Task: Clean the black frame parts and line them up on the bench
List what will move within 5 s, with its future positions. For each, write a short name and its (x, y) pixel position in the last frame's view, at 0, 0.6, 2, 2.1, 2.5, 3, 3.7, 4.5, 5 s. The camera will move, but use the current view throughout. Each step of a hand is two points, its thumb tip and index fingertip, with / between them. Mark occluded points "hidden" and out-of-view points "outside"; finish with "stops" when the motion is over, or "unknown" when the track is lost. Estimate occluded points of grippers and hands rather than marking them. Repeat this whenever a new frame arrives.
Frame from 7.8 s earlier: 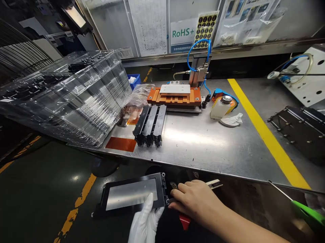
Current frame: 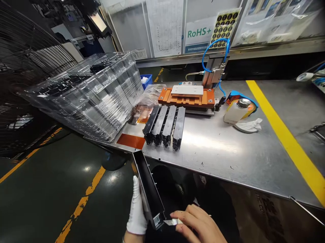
black plastic frame with window: (149, 189) (148, 189) (161, 201) (163, 201) (168, 206) (168, 208) (165, 211) (160, 205) (157, 195)
metal utility knife: (179, 221) (178, 212) (180, 208) (180, 207) (186, 193) (187, 190) (201, 185) (176, 213) (193, 191)
left hand: (137, 175)/(151, 172) (134, 178)/(146, 175) (157, 188)/(168, 197) (158, 187)/(170, 198) (161, 197)/(169, 199) (162, 200)/(170, 201) (156, 204)/(162, 202) (154, 195)/(160, 209) unknown
right hand: (176, 226)/(170, 217) (179, 211)/(173, 204) (179, 210)/(172, 203) (179, 210)/(173, 203) (185, 198)/(179, 190) (186, 194)/(181, 188) (198, 186)/(194, 187) (174, 215)/(173, 221) (185, 202)/(180, 188)

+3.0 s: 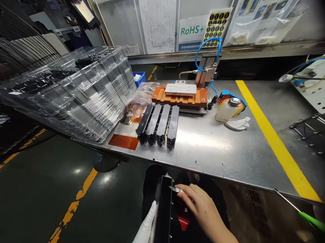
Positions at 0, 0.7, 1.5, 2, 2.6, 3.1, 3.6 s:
black plastic frame with window: (163, 209) (161, 213) (155, 207) (151, 198) (147, 187) (124, 185) (128, 187)
metal utility knife: (182, 191) (195, 183) (172, 216) (188, 192) (187, 192) (171, 208) (169, 208)
left hand: (157, 202)/(165, 202) (150, 207)/(157, 203) (149, 197)/(155, 212) unknown
right hand: (181, 195)/(176, 188) (192, 185)/(189, 186) (169, 218)/(168, 224) (180, 204)/(175, 189) (178, 196)/(178, 185) (172, 213)/(164, 197) (171, 213)/(163, 195)

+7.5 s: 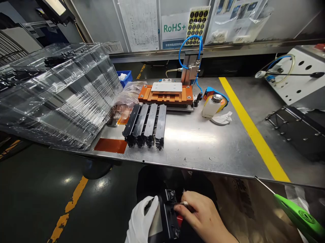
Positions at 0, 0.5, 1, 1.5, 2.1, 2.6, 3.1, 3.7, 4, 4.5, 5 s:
black plastic frame with window: (164, 217) (163, 215) (163, 215) (157, 208) (155, 207) (140, 208) (138, 210) (138, 210) (137, 210) (139, 210) (142, 208)
metal utility knife: (185, 204) (180, 203) (183, 185) (178, 208) (177, 208) (172, 209) (173, 226) (181, 199) (181, 198) (180, 197) (177, 218)
left hand: (156, 217)/(156, 200) (156, 220)/(154, 195) (153, 217)/(155, 196) (148, 217)/(148, 192) (151, 212)/(150, 191) (134, 215)/(146, 189) (132, 211)/(151, 189) (134, 212)/(153, 191) (133, 214)/(154, 194) (132, 218)/(156, 201) (134, 216)/(154, 192)
right hand: (175, 205)/(186, 213) (178, 202)/(176, 210) (181, 189)/(177, 191) (175, 212)/(177, 224) (169, 218)/(173, 217) (169, 208)/(167, 222) (166, 207)/(162, 223) (176, 203)/(170, 192) (176, 202)/(169, 193) (177, 202)/(169, 193) (171, 210)/(169, 224)

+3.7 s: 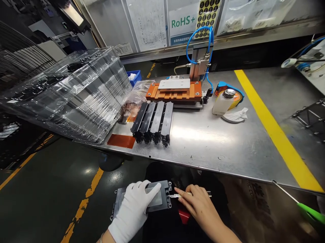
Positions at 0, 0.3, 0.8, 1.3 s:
metal utility knife: (185, 195) (185, 194) (184, 193) (181, 212)
left hand: (140, 201)/(158, 184) (139, 203)/(159, 187) (138, 206)/(160, 194) (140, 205)/(158, 186)
right hand: (180, 198)/(175, 188) (180, 197)/(174, 188) (181, 197)/(173, 188) (174, 204)/(172, 217)

